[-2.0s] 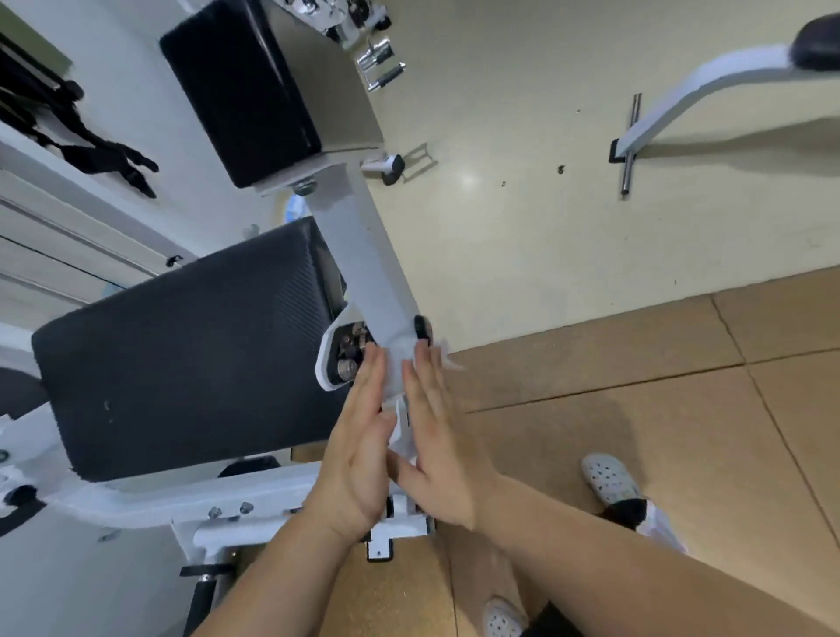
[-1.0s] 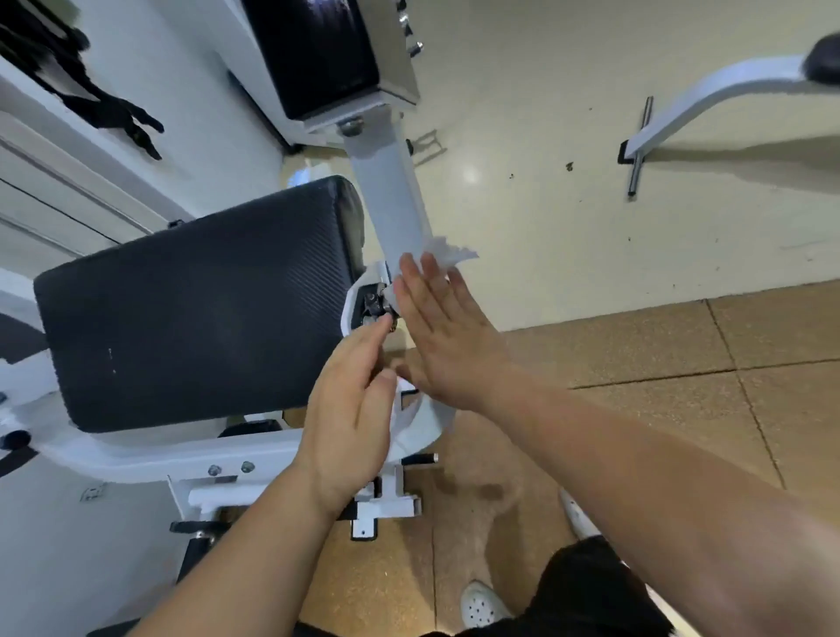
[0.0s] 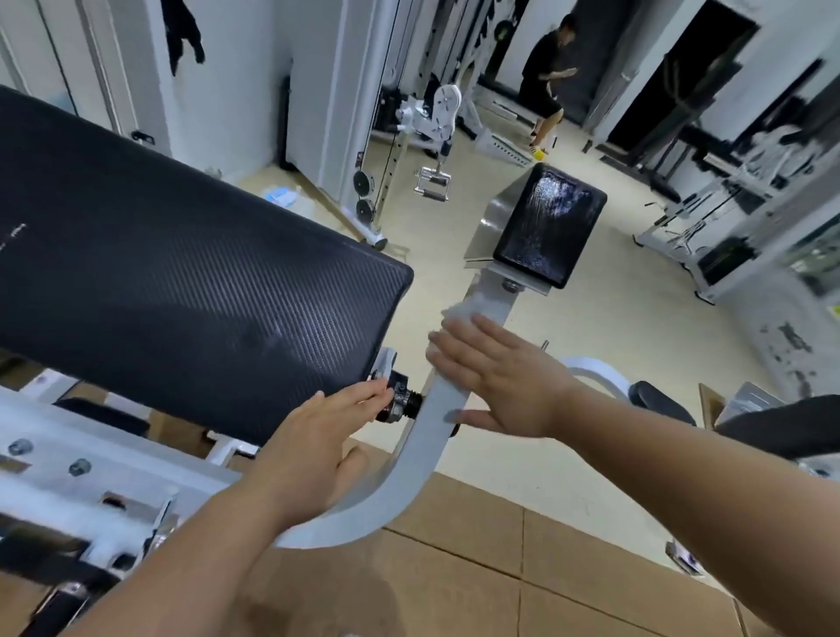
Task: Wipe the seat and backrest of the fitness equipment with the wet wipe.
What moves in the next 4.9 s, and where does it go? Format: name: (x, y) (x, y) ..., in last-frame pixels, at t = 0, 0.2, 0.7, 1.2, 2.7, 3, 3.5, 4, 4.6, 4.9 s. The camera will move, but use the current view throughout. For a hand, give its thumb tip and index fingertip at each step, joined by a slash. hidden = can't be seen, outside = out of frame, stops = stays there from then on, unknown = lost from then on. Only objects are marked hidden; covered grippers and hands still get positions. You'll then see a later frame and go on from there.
white wet wipe: (465, 315) (464, 319) (428, 347) (442, 317) (382, 350) (387, 364) (388, 420) (388, 474) (393, 434) (374, 480)
left hand: (359, 442)/(393, 390) (355, 444)/(392, 390) (356, 447)/(390, 391) (361, 448)/(390, 389) (287, 443)/(296, 368) (287, 448)/(297, 370) (289, 444)/(298, 369) (274, 536)/(278, 454) (239, 563)/(242, 480) (183, 566)/(215, 478)
right hand: (451, 406)/(439, 339) (446, 421)/(440, 346) (434, 454)/(437, 385) (445, 421)/(443, 350) (335, 454)/(383, 412) (356, 460)/(374, 418) (410, 434)/(397, 406) (378, 567)/(368, 489) (366, 531)/(366, 458) (287, 583)/(336, 499)

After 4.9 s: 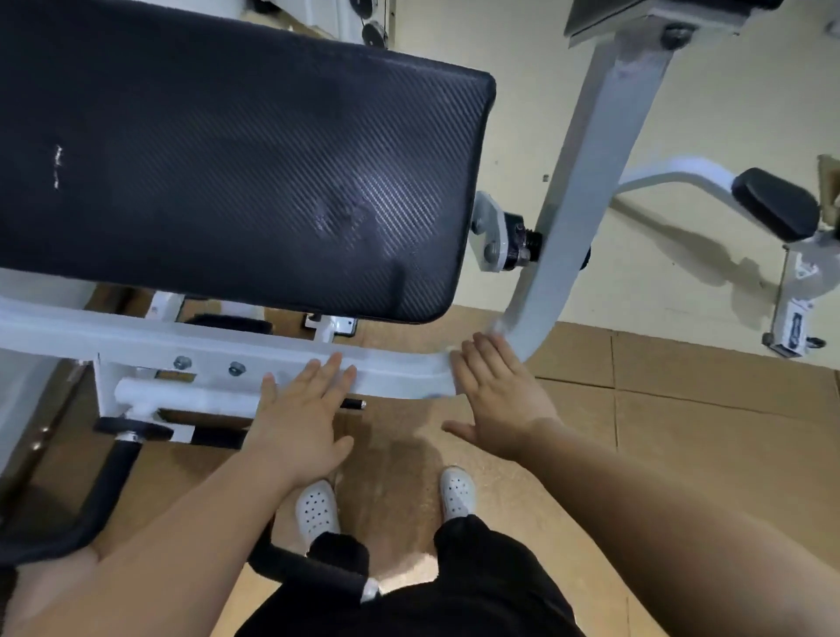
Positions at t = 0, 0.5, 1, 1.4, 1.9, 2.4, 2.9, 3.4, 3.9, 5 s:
white wet wipe: (496, 331) (452, 350) (464, 347) (490, 337) (491, 333) (411, 361) (344, 350) (348, 355) (413, 398) (340, 344)
left hand: (355, 427)/(351, 356) (325, 427)/(333, 355) (338, 429)/(337, 355) (341, 438)/(338, 357) (346, 437)/(336, 359) (315, 430)/(332, 360) (248, 413)/(260, 347) (238, 404)/(267, 348) (237, 392)/(268, 348) (225, 392)/(251, 340)
right hand: (443, 426)/(462, 354) (384, 426)/(432, 350) (406, 414)/(451, 347) (474, 398)/(499, 329) (465, 405)/(480, 334) (335, 406)/(366, 350) (261, 386)/(312, 339) (279, 384)/(348, 356) (326, 362)/(396, 365) (267, 383)/(338, 344)

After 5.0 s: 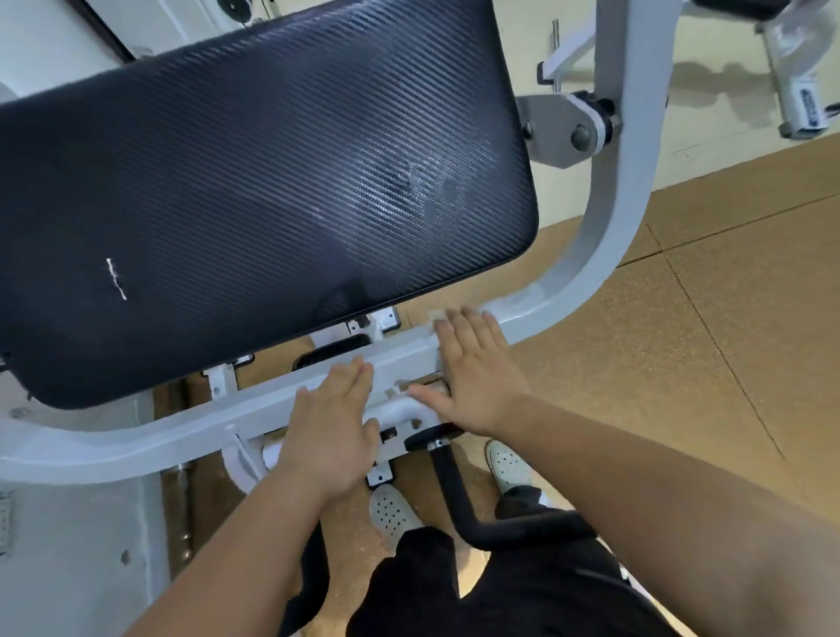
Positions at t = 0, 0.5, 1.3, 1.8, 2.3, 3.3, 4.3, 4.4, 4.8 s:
white wet wipe: (449, 315) (427, 331) (361, 357) (424, 364) (430, 372) (345, 359) (261, 433) (252, 441) (231, 439)
left hand: (373, 410)/(367, 354) (298, 453)/(269, 383) (289, 470)/(271, 379) (291, 466)/(275, 380) (288, 471)/(278, 379) (184, 495)/(157, 424) (128, 515)/(153, 431) (121, 518)/(153, 431) (121, 502)/(150, 433)
right hand: (409, 382)/(441, 319) (372, 375)/(439, 316) (298, 433)/(348, 357) (329, 411)/(398, 360) (331, 385)/(416, 355) (255, 419)/(324, 352) (180, 400)/(283, 405) (137, 428)/(246, 408) (124, 465)/(210, 421)

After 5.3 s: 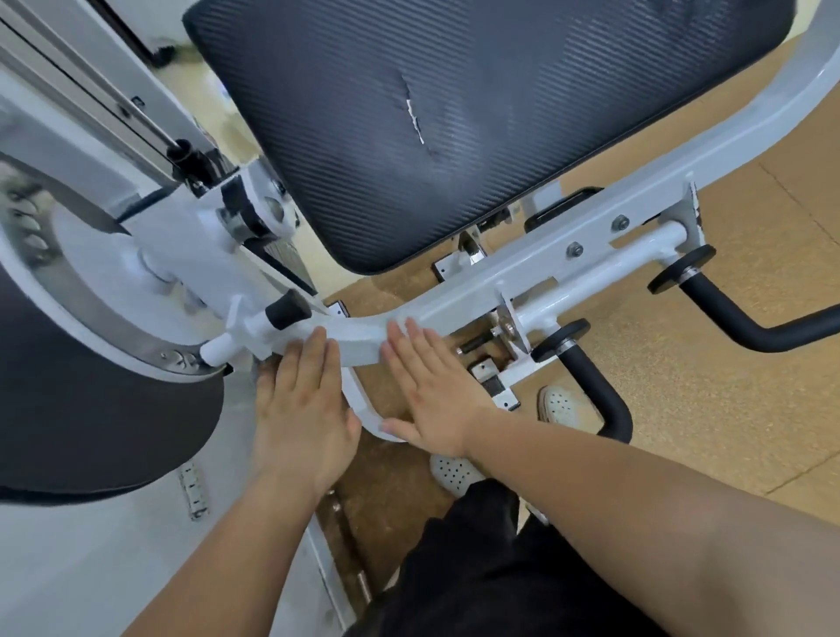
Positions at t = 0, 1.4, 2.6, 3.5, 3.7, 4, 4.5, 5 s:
white wet wipe: (402, 323) (438, 305) (392, 302) (392, 306) (364, 342) (224, 288) (198, 277) (173, 266)
left hand: (340, 416)/(323, 352) (317, 414)/(323, 346) (310, 416)/(307, 351) (332, 421)/(327, 357) (290, 433)/(275, 385) (108, 400)/(81, 330) (55, 347)/(38, 261) outside
right hand: (379, 412)/(392, 335) (424, 386)/(416, 313) (379, 396)/(371, 314) (399, 378)/(375, 315) (407, 348)/(352, 310) (262, 300)/(210, 242) (193, 348)/(170, 259) (193, 325)/(166, 258)

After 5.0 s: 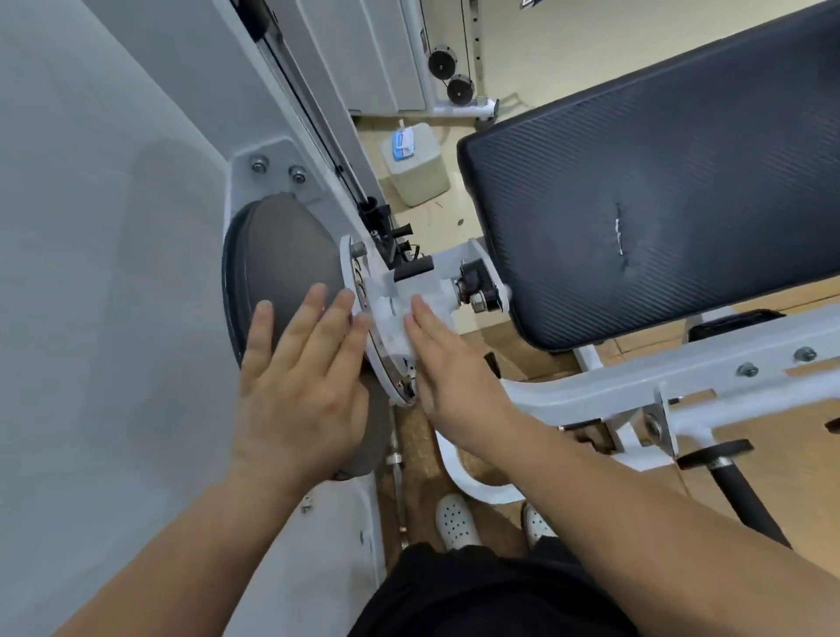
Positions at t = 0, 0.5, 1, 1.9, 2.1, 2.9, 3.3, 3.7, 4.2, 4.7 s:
white wet wipe: (417, 319) (354, 303) (385, 378) (418, 337) (367, 326) (515, 335) (468, 337) (469, 338) (505, 364) (441, 304)
left hand: (343, 359)/(345, 313) (316, 354)/(323, 308) (316, 359)/(323, 313) (315, 362)/(325, 321) (319, 360)/(324, 319) (456, 373)/(458, 310) (448, 377)/(453, 316) (451, 383)/(460, 319) (447, 378)/(454, 319) (373, 356)/(362, 311)
right hand: (420, 366)/(412, 312) (327, 336)/(363, 265) (345, 420)/(387, 339) (342, 385)/(381, 318) (341, 377)/(363, 306) (482, 377)/(503, 329) (462, 356)/(448, 317) (478, 346)/(450, 320) (476, 424)/(480, 366) (387, 391)/(413, 312)

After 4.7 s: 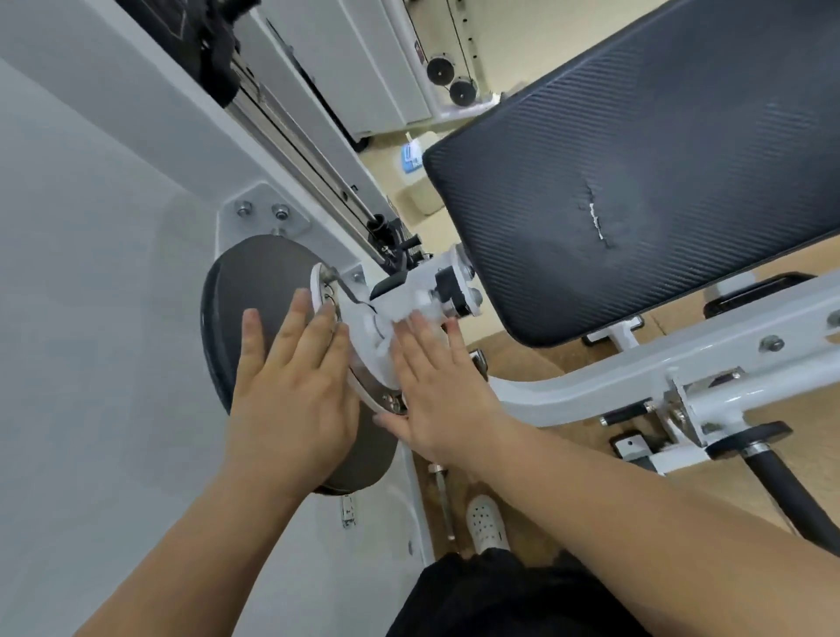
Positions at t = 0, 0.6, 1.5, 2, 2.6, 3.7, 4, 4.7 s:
white wet wipe: (417, 315) (370, 327) (149, 341) (208, 297) (208, 303) (208, 253) (234, 334) (235, 351)
left hand: (341, 375)/(333, 333) (262, 352)/(249, 298) (130, 357)/(141, 365) (223, 305)/(215, 279) (180, 314)/(230, 276) (192, 248)/(206, 220) (213, 342)/(251, 299) (230, 383)/(270, 332)
right hand: (371, 405)/(392, 327) (359, 436)/(375, 319) (128, 345)/(164, 293) (169, 306)/(194, 263) (148, 247)/(202, 239) (172, 250)/(207, 225) (165, 283)/(201, 243) (195, 303)/(197, 265)

